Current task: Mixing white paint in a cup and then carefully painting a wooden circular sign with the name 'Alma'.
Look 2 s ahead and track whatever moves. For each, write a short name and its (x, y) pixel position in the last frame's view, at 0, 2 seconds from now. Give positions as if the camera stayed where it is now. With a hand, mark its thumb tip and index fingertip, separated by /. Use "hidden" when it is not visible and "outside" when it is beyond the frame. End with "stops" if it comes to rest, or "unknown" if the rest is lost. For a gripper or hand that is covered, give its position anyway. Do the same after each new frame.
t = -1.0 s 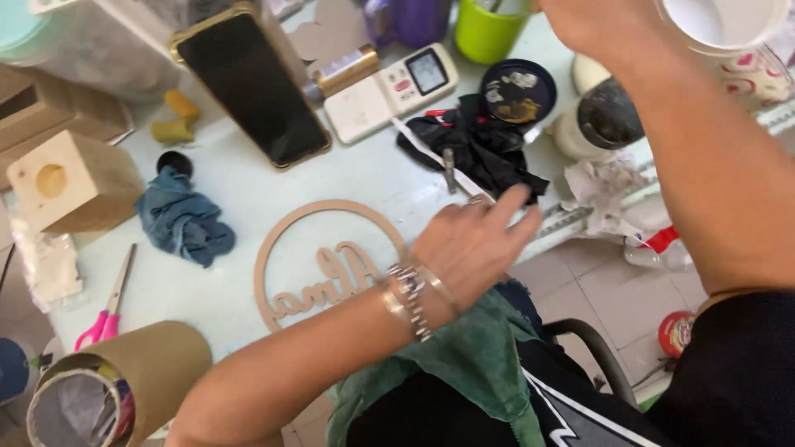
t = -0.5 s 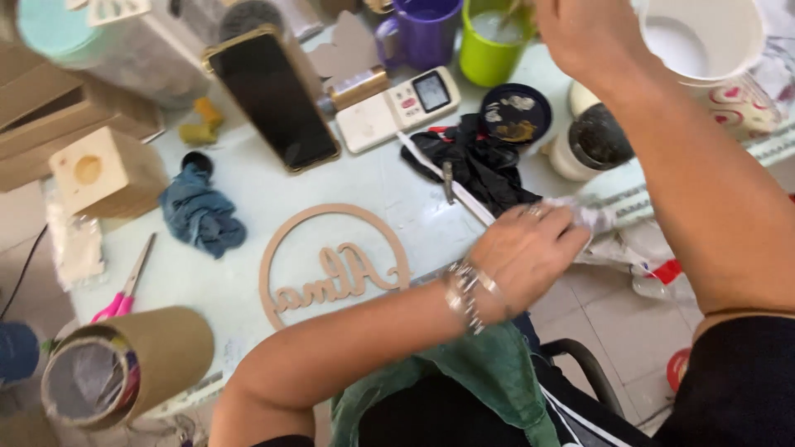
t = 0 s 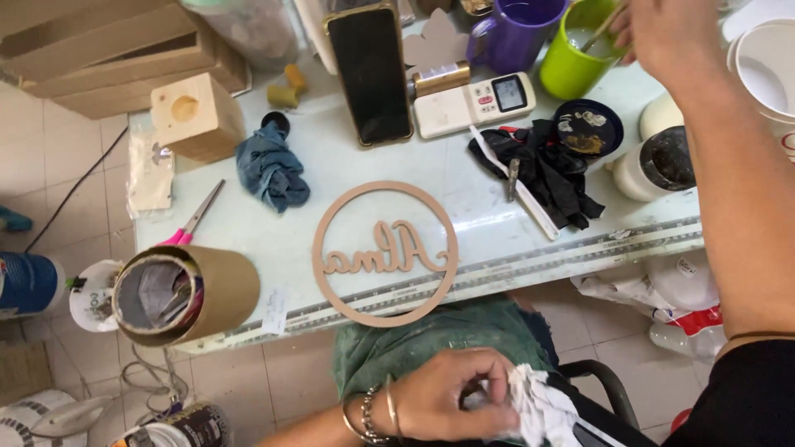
crumpled white paper towel: (542, 407) (502, 344)
wooden-handled paintbrush: (604, 27) (615, 312)
left hand: (516, 421)/(494, 404) (450, 319)/(488, 293)
right hand: outside/(619, 29) (644, 308)/(620, 309)

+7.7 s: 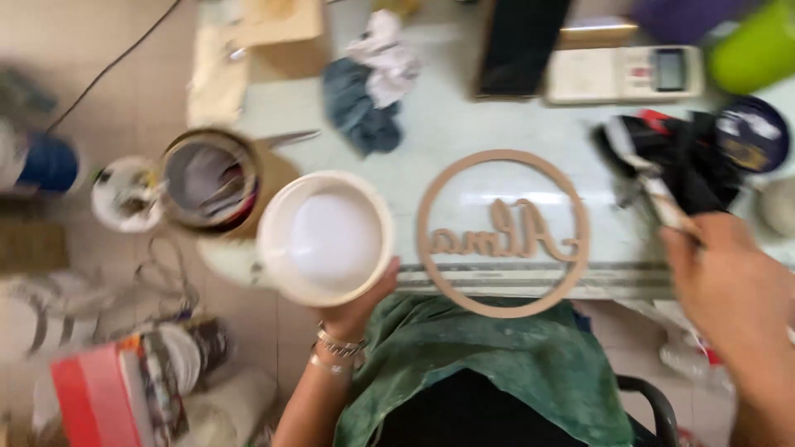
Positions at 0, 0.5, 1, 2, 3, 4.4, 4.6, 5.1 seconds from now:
white plastic paint cup: (327, 238) (303, 255) stops
white plastic palette knife: (656, 189) (588, 209) (510, 232) (318, 240) (319, 243) (324, 245) (319, 257) (305, 248)
left hand: (332, 258)/(358, 239) (382, 290)/(254, 250) (375, 285)/(263, 250) (366, 282)/(266, 250) (374, 288)/(263, 251) stops

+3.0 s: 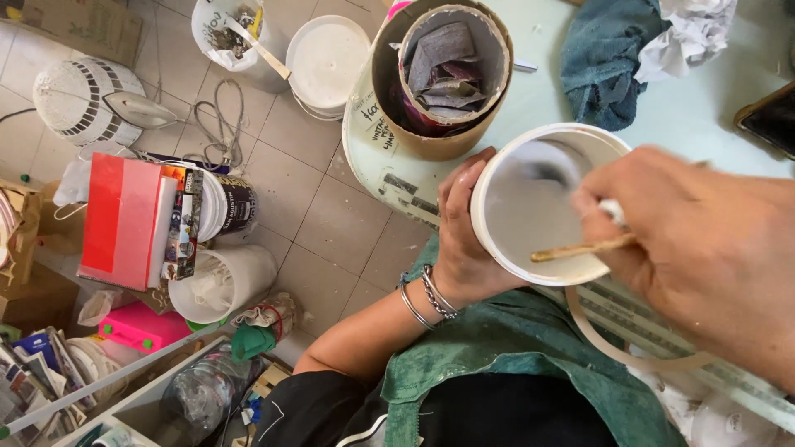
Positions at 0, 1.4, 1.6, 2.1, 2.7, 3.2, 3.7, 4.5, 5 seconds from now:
wooden-handled paintbrush: (609, 245) (615, 257) (616, 264) (609, 250) (597, 238) (602, 232) (607, 229) (599, 236) (602, 241)
white plastic palette knife: (596, 202) (588, 206) (585, 217) (577, 199) (588, 191) (582, 180) (594, 182) (579, 196) (575, 205)
cardboard tube holding sandpaper: (441, 77) (441, 77) (441, 77) (441, 77) (441, 77) (441, 77) (441, 77) (441, 77) (455, 46)
left hand: (557, 268)/(475, 170) (557, 270)/(474, 171) (560, 264)/(475, 170) (560, 266)/(474, 174) (558, 263)/(474, 170) (560, 261)/(476, 171) (561, 265)/(473, 174) (550, 275)/(476, 166) (475, 255)/(441, 131)
right hand: (584, 206)/(596, 205) (595, 215)/(586, 198) (582, 231)/(574, 210) (573, 209)/(573, 184) (608, 203)/(599, 217) (576, 179)/(605, 182) (586, 168)/(592, 174) (581, 206)/(582, 190) (573, 219)/(570, 202)

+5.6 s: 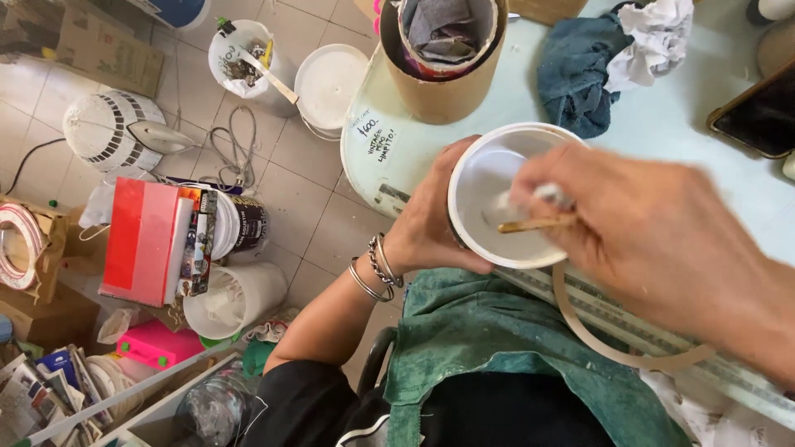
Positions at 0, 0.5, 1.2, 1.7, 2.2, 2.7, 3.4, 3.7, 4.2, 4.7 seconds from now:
wooden-handled paintbrush: (562, 221) (566, 204) (572, 178) (628, 206) (680, 232) (660, 321) (666, 310) (674, 289) (684, 297) (682, 319)
white plastic palette knife: (534, 196) (525, 199) (552, 153) (507, 130) (464, 122) (470, 117) (478, 116) (485, 112) (499, 117) (498, 114)
left hand: (495, 268)/(475, 143) (484, 256)/(469, 139) (477, 272)/(434, 122) (517, 177)/(529, 145) (492, 145)/(475, 163) (497, 144)/(479, 163) (505, 141)/(486, 154) (515, 144)/(479, 169) (534, 149)/(479, 183) (534, 142)/(478, 175)
right hand: (530, 212)/(525, 196) (509, 208)/(520, 207) (528, 159)/(544, 152) (720, 145)/(680, 29) (742, 290)/(675, 263) (626, 301)/(629, 280) (621, 287)/(626, 270) (648, 277)/(650, 253) (656, 288)/(656, 269) (639, 301)/(640, 279)

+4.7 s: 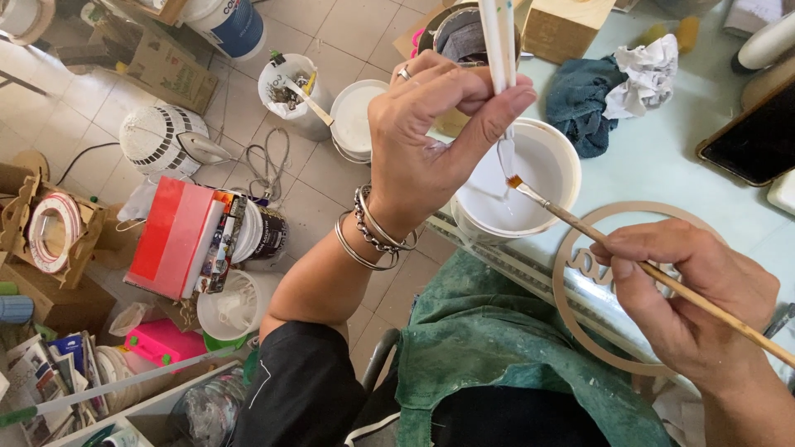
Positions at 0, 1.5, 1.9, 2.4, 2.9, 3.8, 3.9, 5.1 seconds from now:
wooden-handled paintbrush: (648, 269) (642, 289) (652, 281) (672, 242) (646, 276) (651, 245) (646, 253) (655, 185)
white plastic palette knife: (502, 77) (416, 180) (418, 212) (476, 244) (477, 245) (470, 246) (470, 247) (467, 259)
left hand: (525, 95)/(487, 125) (444, 176)/(417, 212) (450, 219)/(447, 199) (479, 258)/(484, 258) (479, 255)/(482, 257) (471, 257)/(478, 260) (471, 259)/(476, 260) (470, 271)/(476, 268)
right hand: (615, 256)/(616, 239) (616, 274)/(623, 257) (657, 279)/(651, 266) (707, 254)/(700, 246) (666, 276)/(658, 261) (677, 251)/(649, 238) (664, 254)/(636, 246) (678, 183)/(657, 184)

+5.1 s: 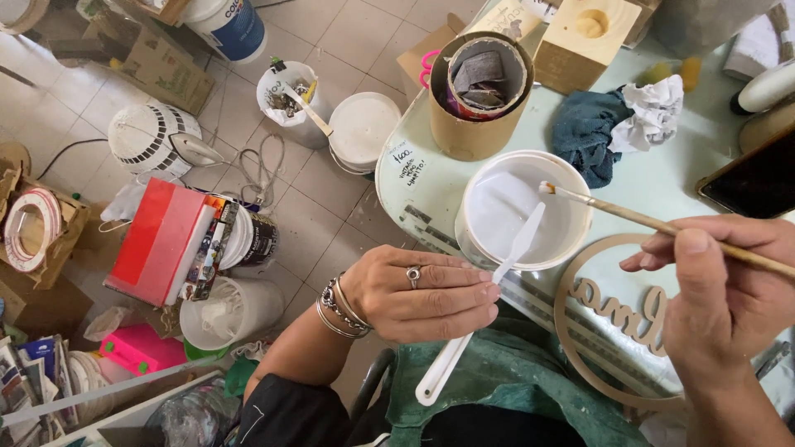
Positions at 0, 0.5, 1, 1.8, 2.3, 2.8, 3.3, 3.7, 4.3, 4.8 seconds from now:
wooden-handled paintbrush: (671, 230) (672, 238) (686, 246) (600, 345) (615, 334) (646, 327) (672, 333) outside (790, 363) (767, 418)
white plastic palette knife: (484, 299) (492, 298) (485, 289) (455, 213) (448, 216) (436, 220) (437, 223) (466, 208) (482, 207) (466, 199)
left hand: (487, 312)/(494, 309) (497, 308)/(498, 305) (492, 304)/(497, 301) (460, 217)/(456, 210) (451, 218)/(446, 213) (448, 220)/(438, 215) (451, 223)/(438, 218) (478, 203)/(475, 199) (453, 206)/(467, 203) (427, 206)/(435, 196)
right hand: (695, 231)/(672, 229) (705, 224)/(663, 248) (753, 270)/(711, 257) (599, 339)/(573, 364) (603, 314)/(594, 323) (629, 306)/(625, 292) (657, 304)/(623, 305) outside outside outside

